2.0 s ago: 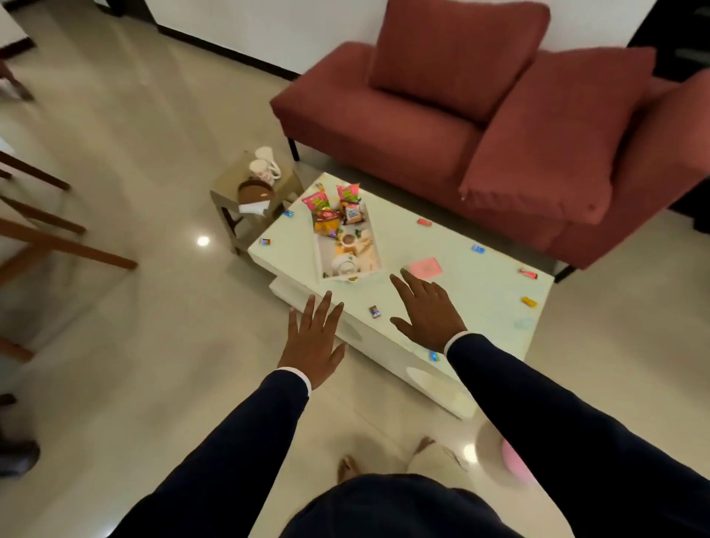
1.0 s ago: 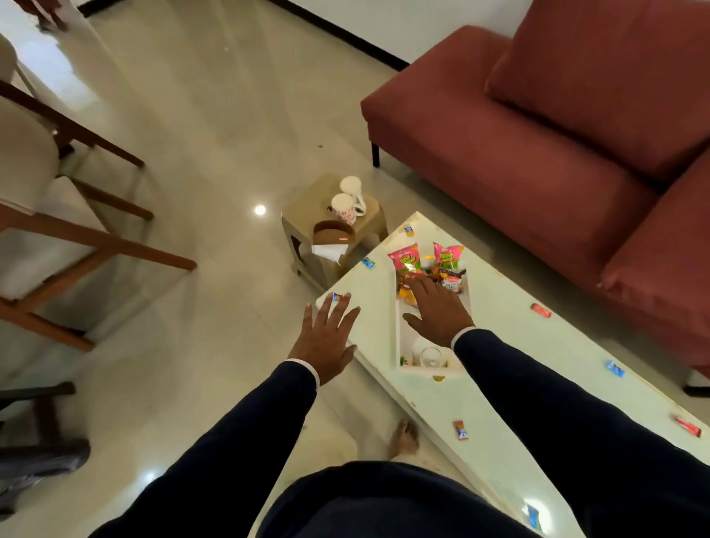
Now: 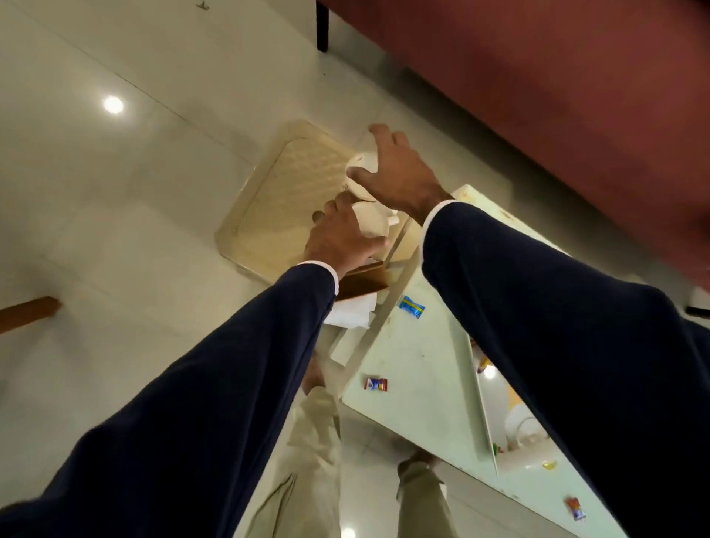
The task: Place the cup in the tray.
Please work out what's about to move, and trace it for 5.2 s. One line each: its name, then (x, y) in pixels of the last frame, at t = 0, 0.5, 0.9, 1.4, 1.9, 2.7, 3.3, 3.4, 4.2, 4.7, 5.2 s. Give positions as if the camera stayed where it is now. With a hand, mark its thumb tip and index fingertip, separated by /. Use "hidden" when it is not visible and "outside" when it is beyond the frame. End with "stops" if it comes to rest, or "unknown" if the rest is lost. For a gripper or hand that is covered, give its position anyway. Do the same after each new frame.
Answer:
white mug with red flowers: (369, 222) (370, 220) (404, 224) (559, 423) (531, 404) (523, 401) (523, 401) (523, 401) (521, 399) (514, 371) (520, 373)
white mug with red flowers: (363, 174) (361, 168) (505, 194) (614, 416) (573, 370) stops
red snack packet: (495, 339) (495, 339) (495, 339) (495, 339) (495, 339) (501, 335) (488, 339) (490, 341) (508, 328) stops
pink snack packet: (483, 303) (483, 303) (483, 303) (483, 303) (483, 303) (492, 302) (494, 308) (494, 308) (487, 297) (500, 294) (498, 295)
left hand: (388, 241)/(348, 201) (385, 243)/(352, 194) (424, 246)/(384, 200) (574, 457)/(555, 397) (535, 434)/(528, 383) (497, 340)/(489, 322) (494, 364)/(480, 348) (494, 363)/(491, 355) (489, 312)/(476, 279) (501, 293)/(505, 270) (569, 302)/(577, 266)
right hand: (347, 172)/(369, 132) (341, 175)/(355, 154) (530, 185)/(521, 181) (635, 410)/(635, 403) (563, 382)/(582, 357) (524, 372)/(518, 357) (512, 367)/(524, 339) (511, 372)/(518, 337) (509, 423)/(545, 387) (501, 394)/(535, 358) (558, 394)/(592, 363)

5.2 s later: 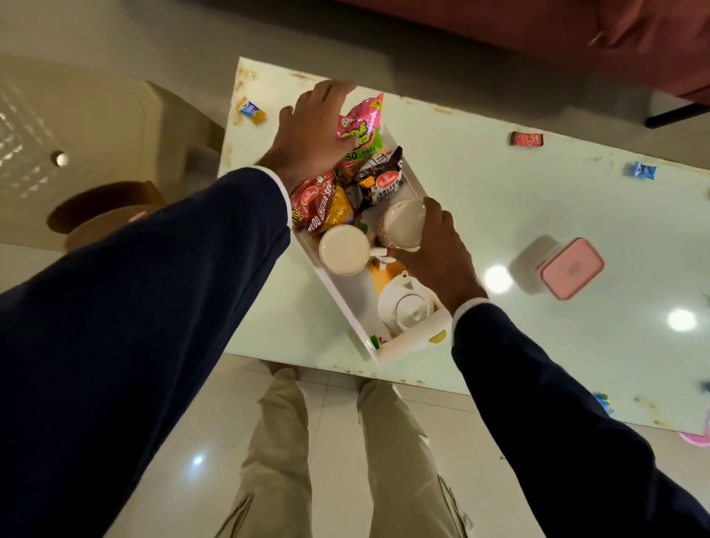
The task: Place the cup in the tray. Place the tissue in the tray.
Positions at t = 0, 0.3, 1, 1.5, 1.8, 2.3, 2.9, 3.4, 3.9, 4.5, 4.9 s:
white mug with red flowers: (404, 224) (401, 208) stops
brown napkin holder: (105, 211) (105, 211) (105, 211) (86, 225) (63, 217) (37, 326) (67, 342) (106, 323) (195, 296) (325, 288) (343, 288)
white tissues: (134, 245) (134, 245) (134, 245) (134, 245) (134, 245) (134, 245) (127, 223) (155, 243) (264, 260) (403, 285) (415, 292)
left hand: (355, 140)/(351, 91) (352, 153)/(350, 112) (94, 256)/(84, 219) (101, 268)/(68, 265) (94, 252)/(34, 233) outside/(26, 305) outside/(45, 314) (28, 302)/(95, 294) (132, 257)/(199, 256) (299, 243)/(349, 245) (320, 243)/(371, 246)
right hand: (389, 254)/(425, 205) (387, 236)/(420, 188) (222, 245)/(212, 227) (111, 224)/(78, 188) (73, 231)/(69, 202) (107, 230)/(121, 217) (108, 232)/(159, 217) (144, 240)/(159, 226) (269, 255)/(264, 238) (424, 302)/(426, 243) (426, 308)/(433, 255)

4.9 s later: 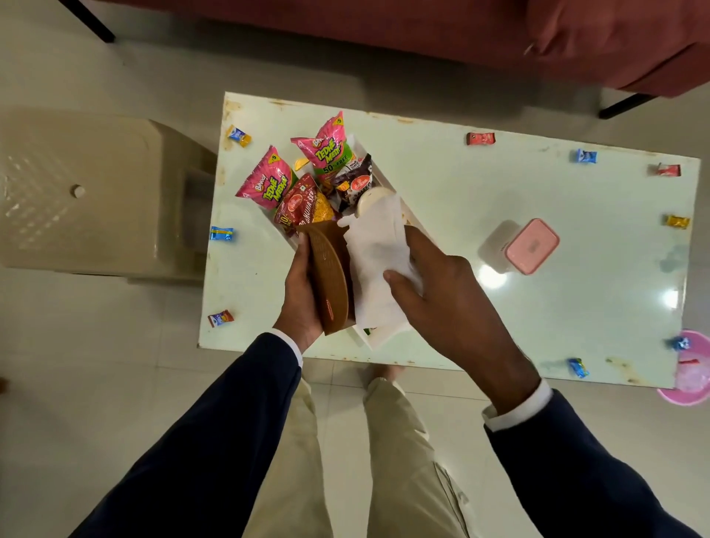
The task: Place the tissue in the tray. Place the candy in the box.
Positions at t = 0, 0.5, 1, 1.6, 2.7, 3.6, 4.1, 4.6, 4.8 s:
white mug with red flowers: (330, 244) (330, 244) (330, 244) (330, 244) (330, 244) (369, 273) stops
brown napkin holder: (330, 276) (328, 277) (365, 286) (372, 288) (382, 278) (426, 249) stops
white tissues: (379, 262) (362, 255) (380, 256) (378, 293) (396, 288) (449, 249) stops
white printed serving tray: (349, 238) (349, 238) (349, 238) (349, 238) (363, 239) (378, 237) (382, 241) (389, 241) (389, 241)
red snack packet: (303, 205) (303, 205) (303, 205) (303, 205) (303, 205) (324, 261) (330, 258) (324, 257) (324, 257)
pink snack packet: (267, 181) (267, 181) (267, 181) (267, 181) (267, 181) (284, 267) (291, 264) (299, 263) (299, 263)
pink snack packet: (326, 148) (326, 148) (326, 148) (326, 148) (326, 148) (297, 193) (306, 195) stops
left hand: (305, 237)/(348, 237) (303, 238)/(346, 235) (319, 263)/(351, 258) (323, 277)/(343, 286) (308, 161)/(305, 158) (292, 226)/(294, 215) (300, 222)/(300, 212) (313, 223)/(300, 187) (386, 258)/(401, 238)
right hand: (387, 272)/(390, 232) (350, 284)/(376, 241) (378, 294)/(399, 262) (404, 282)/(375, 262) (409, 306)/(419, 309) (471, 236)/(469, 241) (468, 247)/(467, 249) (500, 277)/(500, 266) (536, 276)/(552, 272)

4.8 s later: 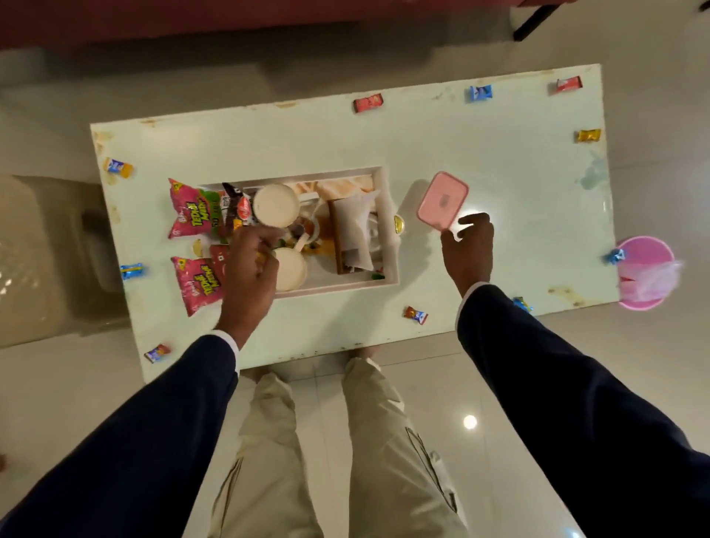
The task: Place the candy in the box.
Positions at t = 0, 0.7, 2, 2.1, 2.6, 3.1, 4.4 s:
pink box lid: (442, 201) (442, 229) (476, 281) (507, 258) (528, 221) stops
clear plastic box: (439, 205) (435, 236) (412, 321) (436, 307) (490, 258) (480, 213) (473, 213)
left hand: (273, 259)/(281, 236) (366, 297)/(377, 297) (395, 281)/(422, 293) (426, 267)/(445, 278) (478, 219)/(501, 232) (472, 231)/(465, 231) (147, 385)/(141, 361)
right hand: (445, 233)/(461, 224) (420, 254)/(450, 207) (494, 290)/(486, 281) (525, 268)/(516, 260) (547, 243)/(551, 231) (511, 229)/(500, 216) (159, 340)/(153, 344)

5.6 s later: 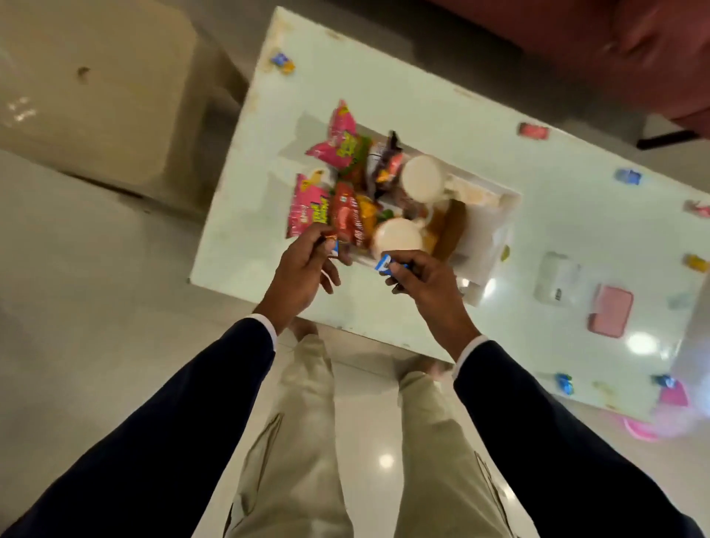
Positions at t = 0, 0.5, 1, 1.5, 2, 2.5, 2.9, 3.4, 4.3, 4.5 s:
brown and blue candy: (331, 245) (566, 302) (568, 270) stops
blue wrapped candy: (384, 264) (599, 309) (580, 273) stops
yellow and blue candy: (283, 62) (283, 62) (283, 62) (283, 62) (283, 62) (287, 84) (391, 93) (535, 190) (571, 286) (577, 284)
red wrapped candy: (534, 131) (534, 131) (534, 131) (534, 131) (534, 131) (534, 131) (534, 131) (522, 177) (583, 293) (583, 293)
left hand: (330, 241)/(342, 240) (590, 307)/(590, 303) (591, 287)/(594, 273) (511, 177)/(525, 168) (266, 89)/(268, 64) (280, 77)/(278, 67) (396, 102)/(385, 88) (546, 203)/(552, 188) (588, 301)/(582, 280) (592, 303)/(590, 278)
right hand: (391, 268)/(385, 259) (620, 318)/(619, 317) (627, 300)/(627, 292) (551, 193)/(542, 187) (389, 108)/(377, 104) (403, 118)/(390, 108) (542, 132)/(541, 108) (537, 178)/(537, 179) (604, 303)/(614, 296) (611, 334)/(614, 328)

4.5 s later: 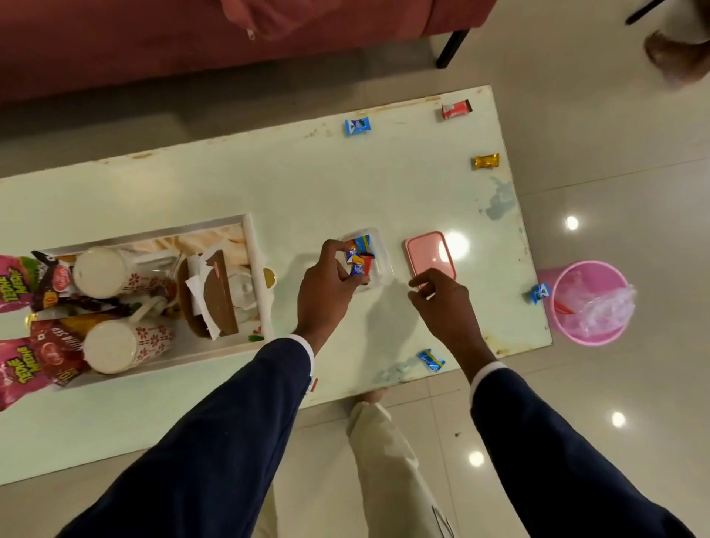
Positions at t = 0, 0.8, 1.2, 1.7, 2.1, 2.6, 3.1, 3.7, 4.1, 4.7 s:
yellow and blue candy: (355, 262) (357, 277) (357, 277) (357, 277) (357, 277) (357, 277) hidden hidden hidden hidden
brown and blue candy: (313, 385) (313, 385) (325, 358) (358, 267) (376, 268) (376, 268) hidden hidden hidden hidden
blue wrapped candy: (430, 359) (430, 359) (406, 355) (382, 268) (383, 263) (383, 263) hidden hidden hidden hidden
blue wrapped candy: (537, 293) (537, 293) (537, 293) (537, 293) (537, 293) (537, 293) (544, 279) (539, 252) (478, 260) (376, 262)
gold wrapped candy: (485, 161) (485, 161) (485, 161) (485, 161) (485, 161) (485, 161) (485, 161) (490, 188) (419, 252) (353, 249)
left hand: (368, 276)/(348, 254) (297, 397)/(303, 361) (331, 364)/(318, 358) (357, 266)/(349, 266) (349, 290)/(357, 284) (405, 305)/(419, 305) (486, 225)/(489, 215) (485, 188)/(487, 178) (423, 258)/(418, 257) (345, 256)/(344, 248)
right hand: (412, 292)/(413, 285) (426, 379)/(439, 355) (405, 364)/(414, 360) (380, 269)/(390, 265) (431, 295)/(429, 294) (544, 319)/(545, 299) (530, 284)/(544, 278) (535, 249)/(548, 245) (482, 260)/(483, 253) (397, 239)/(398, 237)

